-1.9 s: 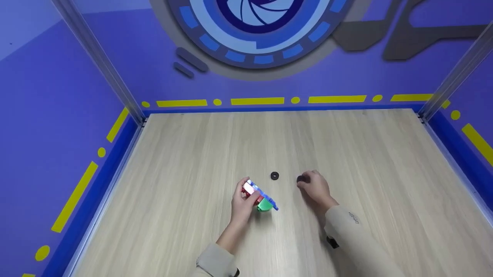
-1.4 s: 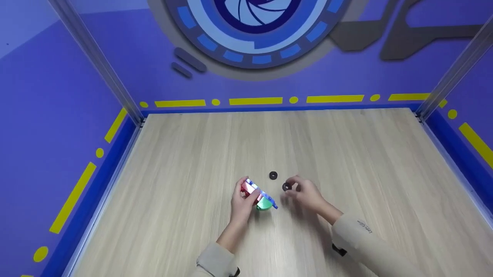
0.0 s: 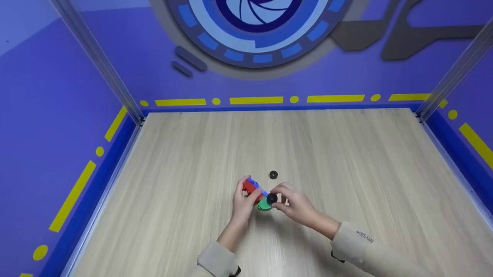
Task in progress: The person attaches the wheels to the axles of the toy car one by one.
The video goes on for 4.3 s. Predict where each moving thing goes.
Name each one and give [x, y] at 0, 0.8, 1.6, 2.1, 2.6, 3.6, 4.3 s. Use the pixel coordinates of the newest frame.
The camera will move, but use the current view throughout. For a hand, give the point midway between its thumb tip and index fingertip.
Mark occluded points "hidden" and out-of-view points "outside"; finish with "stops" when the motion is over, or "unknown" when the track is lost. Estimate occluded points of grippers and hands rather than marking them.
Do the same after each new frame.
right hand: [273, 202] [273, 207] [269, 210] [268, 210] [269, 212] [270, 206] [267, 209]

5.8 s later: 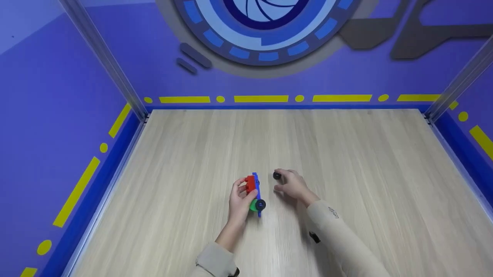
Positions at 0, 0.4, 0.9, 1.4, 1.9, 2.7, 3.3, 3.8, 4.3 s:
red, green and blue toy car: [255, 193] [255, 193] [255, 193] [256, 193] [258, 194] [263, 196] [264, 196] stops
black toy wheel: [260, 205] [261, 205] [261, 205] [262, 206] [265, 205] [268, 207] [270, 208] stops
black toy wheel: [277, 175] [275, 178] [276, 184] [276, 183] [281, 180] [274, 180] [272, 182] stops
left hand: [252, 186] [253, 185] [254, 186] [254, 185] [257, 187] [262, 188] [265, 188] stops
right hand: [278, 181] [277, 182] [277, 187] [278, 186] [282, 184] [275, 183] [272, 186] [273, 189] [273, 190]

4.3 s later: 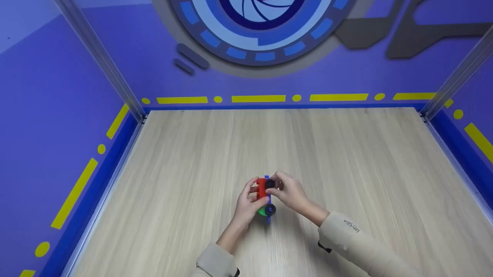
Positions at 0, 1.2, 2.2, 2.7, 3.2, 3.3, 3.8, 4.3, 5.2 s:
black toy wheel: [270, 209] [268, 209] [266, 213] [266, 215] [267, 216] [266, 216] [261, 217] [260, 220] hidden
black toy wheel: [270, 184] [269, 183] [269, 187] [269, 189] [271, 190] [272, 190] [274, 195] [277, 206] [284, 205]
left hand: [265, 189] [265, 188] [265, 192] [265, 193] [267, 193] [267, 193] [266, 195] [271, 202] [273, 195]
right hand: [271, 189] [269, 188] [270, 192] [269, 194] [271, 194] [272, 194] [277, 198] [277, 197] [284, 197]

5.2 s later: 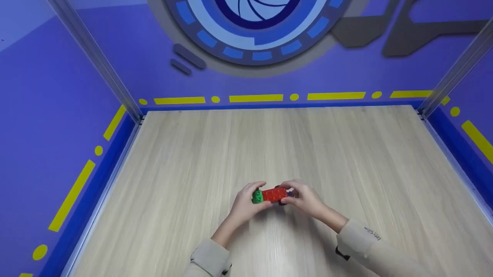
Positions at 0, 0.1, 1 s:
red, green and blue toy car: [271, 195] [273, 191] [290, 172]
black toy wheel: [283, 204] [284, 200] [299, 180]
left hand: [271, 194] [271, 190] [284, 170]
right hand: [282, 196] [285, 193] [302, 173]

